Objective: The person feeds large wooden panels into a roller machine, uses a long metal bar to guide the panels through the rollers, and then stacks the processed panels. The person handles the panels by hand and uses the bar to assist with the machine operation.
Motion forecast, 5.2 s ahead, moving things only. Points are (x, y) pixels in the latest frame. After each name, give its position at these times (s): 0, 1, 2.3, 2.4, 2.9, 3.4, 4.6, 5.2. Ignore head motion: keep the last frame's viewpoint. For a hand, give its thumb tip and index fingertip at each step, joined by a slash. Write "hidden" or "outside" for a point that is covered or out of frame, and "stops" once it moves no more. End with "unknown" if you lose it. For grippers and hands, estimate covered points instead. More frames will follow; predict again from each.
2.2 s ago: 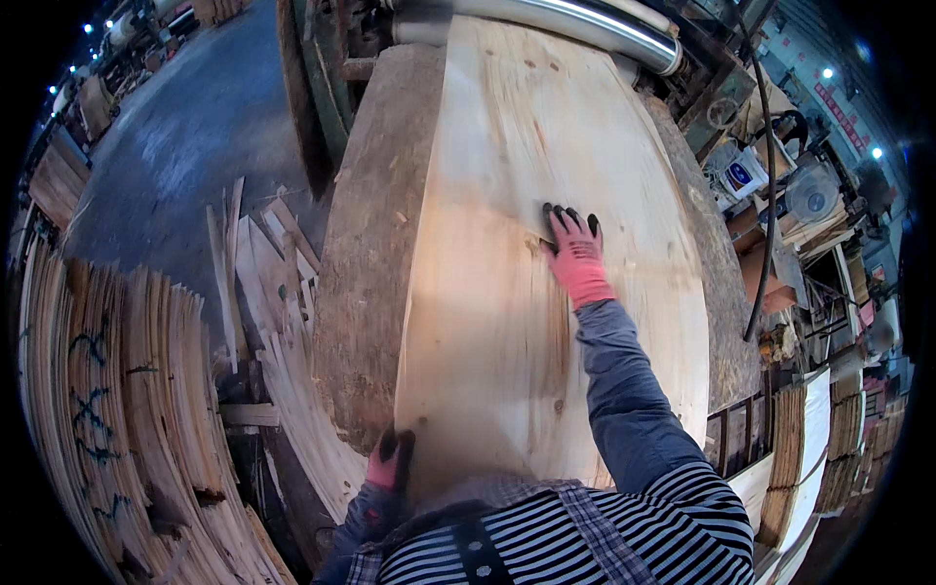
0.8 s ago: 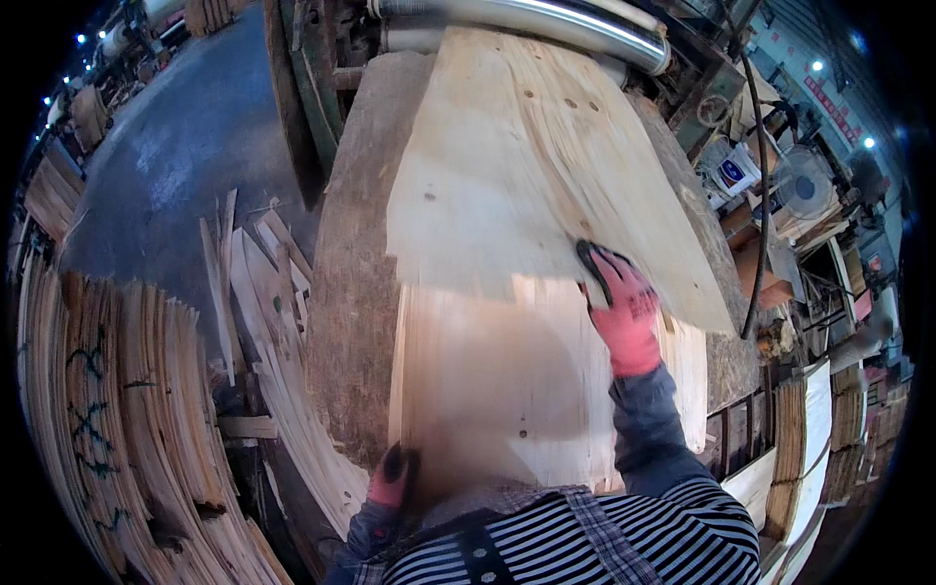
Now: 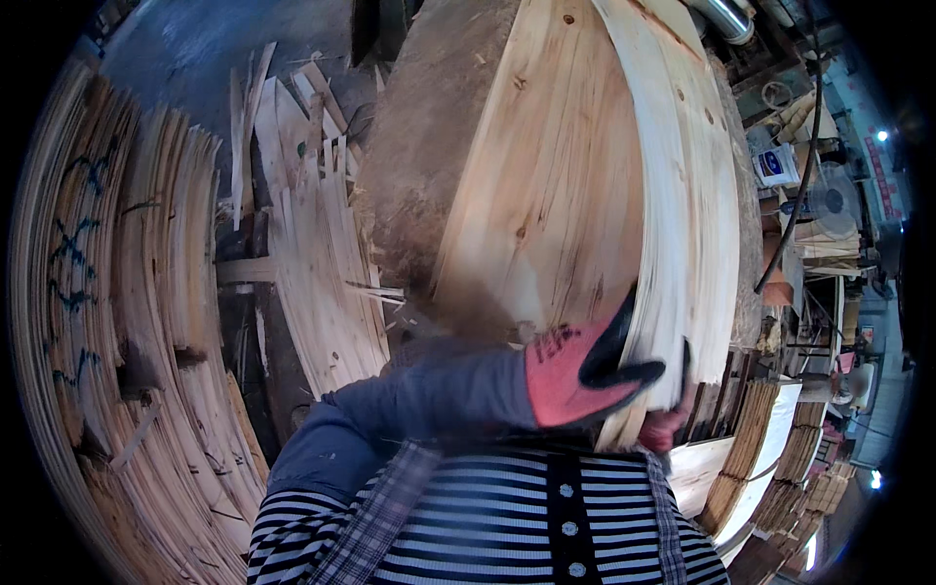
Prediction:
thin wood veneer sheet: (680, 205) (640, 32) hidden hidden hidden hidden hidden hidden
thin wood veneer sheet: (548, 175) (548, 175) (653, 44) (652, 31) outside hidden hidden hidden
thin wood veneer sheet: hidden hidden (587, 232) (587, 232) (630, 156) (698, 175) (673, 11) hidden
thin wood veneer sheet: hidden hidden hidden hidden hidden (529, 130) (529, 130) (693, 188)
left hand: (630, 370)/(628, 284) (451, 284)/(427, 246) (461, 263)/(435, 224) (458, 263)/(433, 225) (484, 247)/(470, 213) (541, 266)/(552, 215) (447, 260)/(442, 248) (489, 261)/(483, 220)
right hand: (663, 383)/(685, 349) (605, 147)/(630, 120) (658, 179)/(676, 153) (645, 142)/(662, 121) (566, 345)/(592, 292) (670, 424)/(702, 397) (577, 273)/(607, 225) (671, 408)/(689, 376)

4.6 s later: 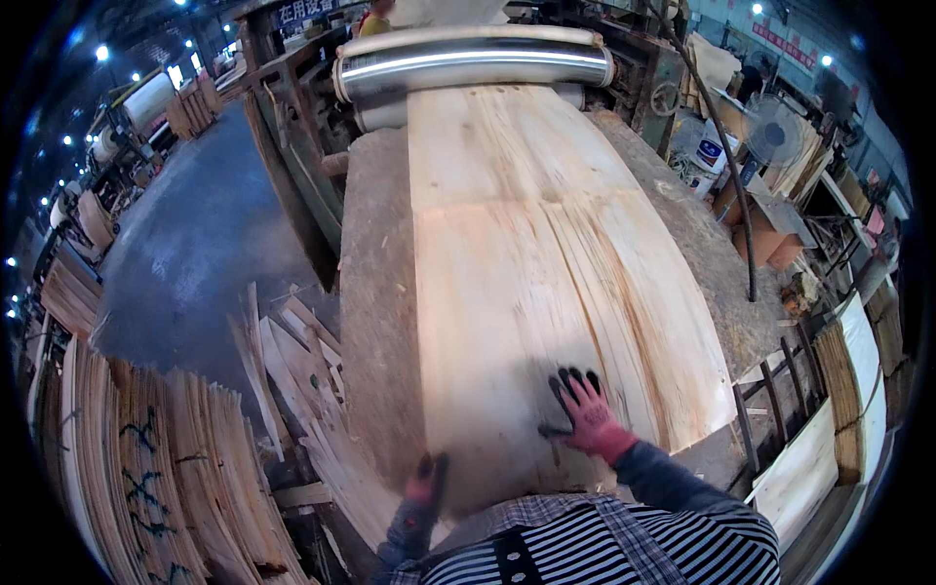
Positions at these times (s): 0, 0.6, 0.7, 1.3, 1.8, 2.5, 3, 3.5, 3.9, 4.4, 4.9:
thin wood veneer sheet: (556, 314) (546, 366) (536, 334) (548, 199) (511, 142) hidden hidden hidden hidden hidden hidden
thin wood veneer sheet: hidden hidden hidden (549, 382) (558, 334) (617, 280) (566, 171) (542, 129) (542, 129) hidden hidden
thin wood veneer sheet: hidden hidden hidden hidden hidden (561, 461) (561, 461) (573, 313) (597, 369) (564, 304) (569, 316)
left hand: (445, 464)/(441, 454) (465, 462)/(449, 433) (454, 463)/(435, 443) (443, 462)/(433, 453) (467, 448)/(463, 425) (450, 466)/(430, 444) (433, 459)/(429, 447) (466, 463)/(463, 431) (444, 498)/(459, 486) (468, 469)/(451, 461) (469, 468)/(449, 456)
right hand: (549, 434)/(557, 382) (665, 507)/(668, 477) (645, 492)/(644, 455) (533, 306)/(536, 274) (581, 499)/(582, 460) (613, 424)/(624, 384) (540, 279)/(547, 253) (570, 481)/(580, 431) (622, 511)/(633, 476) (573, 487)/(580, 458) (573, 479)/(581, 449)

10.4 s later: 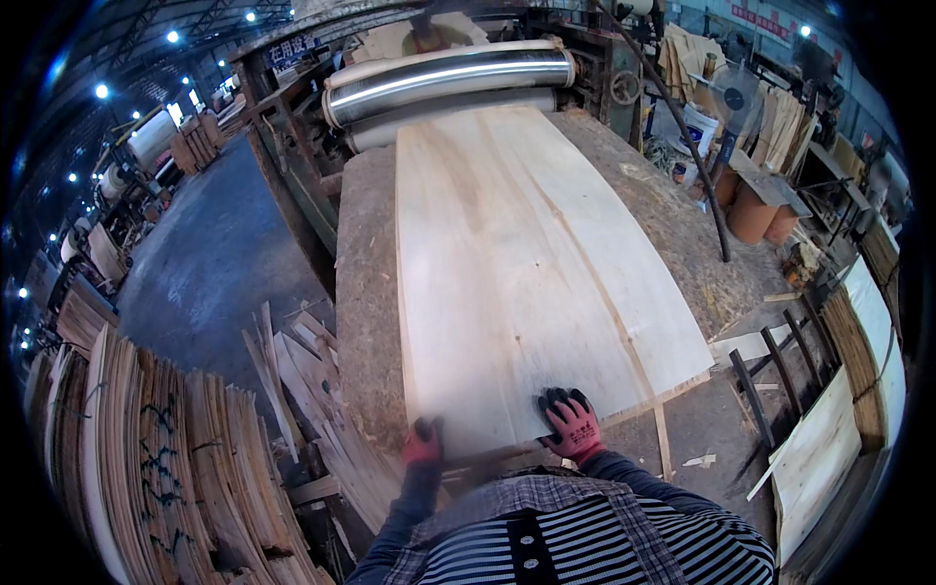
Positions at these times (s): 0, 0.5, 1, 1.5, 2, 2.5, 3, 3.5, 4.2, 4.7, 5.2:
thin wood veneer sheet: (526, 265) (488, 290) (469, 270) (484, 248) (475, 264) (461, 146) (465, 154) (472, 144) (410, 136) hidden hidden
thin wood veneer sheet: hidden hidden (444, 340) (444, 340) (444, 340) (444, 340) (444, 340) (444, 340) (492, 259) (469, 224) (472, 191)
left hand: (433, 424)/(418, 420) (433, 415)/(433, 400) (445, 425)/(416, 407) (451, 420)/(420, 405) (440, 424)/(416, 408) (438, 433)/(428, 423) (456, 431)/(425, 419) (473, 438)/(428, 412) (476, 401)/(459, 365) (467, 432)/(434, 413) (445, 434)/(407, 418)
right hand: (544, 442)/(548, 411) (556, 433)/(556, 400) (625, 361)/(631, 339) (616, 376)/(626, 353) (620, 374)/(634, 349) (579, 329)/(581, 288) (552, 311)/(553, 276) (511, 264)/(514, 236) (591, 409)/(592, 369) (520, 371)/(508, 336) (500, 273)/(495, 245)

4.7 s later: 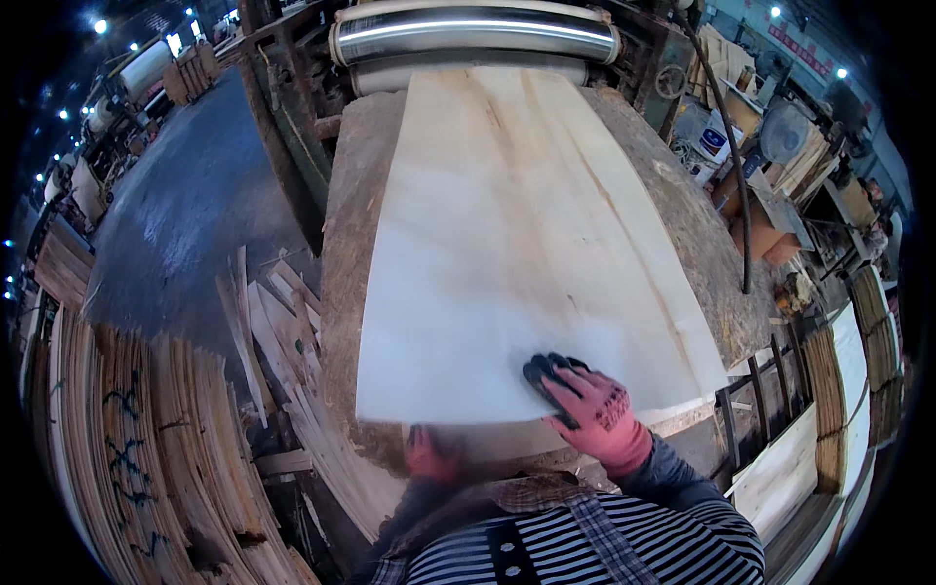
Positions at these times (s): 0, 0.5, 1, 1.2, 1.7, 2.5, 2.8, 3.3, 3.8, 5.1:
thin wood veneer sheet: (526, 234) (505, 168) hidden hidden hidden hidden hidden hidden hidden hidden
thin wood veneer sheet: (505, 442) (505, 442) (525, 347) (496, 423) (518, 221) (485, 115) (485, 115) hidden hidden hidden
thin wood veneer sheet: hidden hidden (411, 345) (411, 345) (411, 345) (521, 314) (518, 368) (517, 213) (499, 135) hidden
thin wood veneer sheet: hidden hidden hidden hidden hidden hidden (408, 372) (408, 372) (408, 372) (503, 157)
left hand: (463, 446)/(426, 419) (438, 444)/(395, 422) (474, 400)/(471, 386) (421, 396)/(427, 374) (428, 435)/(404, 417) (452, 395)/(451, 372) (441, 439)/(470, 404) (422, 431)/(398, 416) (408, 437)/(395, 422) (472, 427)/(434, 395)
right hand: (552, 415)/(545, 375) (521, 271)/(521, 236) (561, 462)/(571, 410) (608, 475)/(615, 428) (548, 373)/(541, 327) (557, 471)/(566, 420) (649, 474)/(658, 436) (580, 364)/(574, 322) (507, 326)/(513, 278) (520, 267)/(529, 238)

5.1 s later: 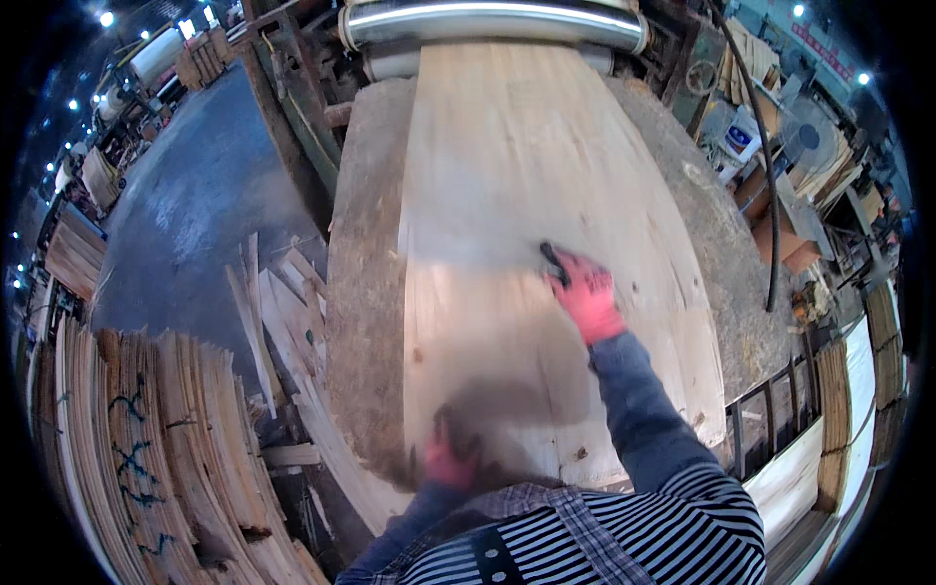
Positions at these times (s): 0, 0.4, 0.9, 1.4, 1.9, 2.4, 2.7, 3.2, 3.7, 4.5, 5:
thin wood veneer sheet: (534, 161) (530, 133) (530, 133) hidden hidden hidden hidden hidden hidden hidden hidden
thin wood veneer sheet: (534, 373) (552, 320) (586, 393) (564, 406) (608, 474) (572, 325) (582, 228) (568, 131) (490, 133) hidden hidden
thin wood veneer sheet: hidden hidden (592, 465) (592, 465) (592, 465) (592, 465) (592, 465) (592, 465) (524, 353) (542, 214) (517, 122)
left hand: (485, 444)/(447, 409) (463, 403)/(455, 389) (487, 413)/(500, 381) (449, 448)/(479, 428) (413, 358)/(511, 321) (438, 415)/(406, 390) (437, 311)/(406, 289) (401, 319)/(377, 296) (455, 446)/(430, 398) (457, 455)/(415, 428) (454, 455)/(431, 426)
right hand: (547, 282)/(559, 250) (555, 413)/(577, 361) (608, 528)/(631, 500) (641, 513)/(634, 488) (737, 475)/(754, 451) (594, 503)/(587, 484) (611, 401)/(603, 374) (583, 271)/(587, 237) (559, 488)/(573, 441) (575, 373)/(576, 335) (542, 341)/(549, 303)

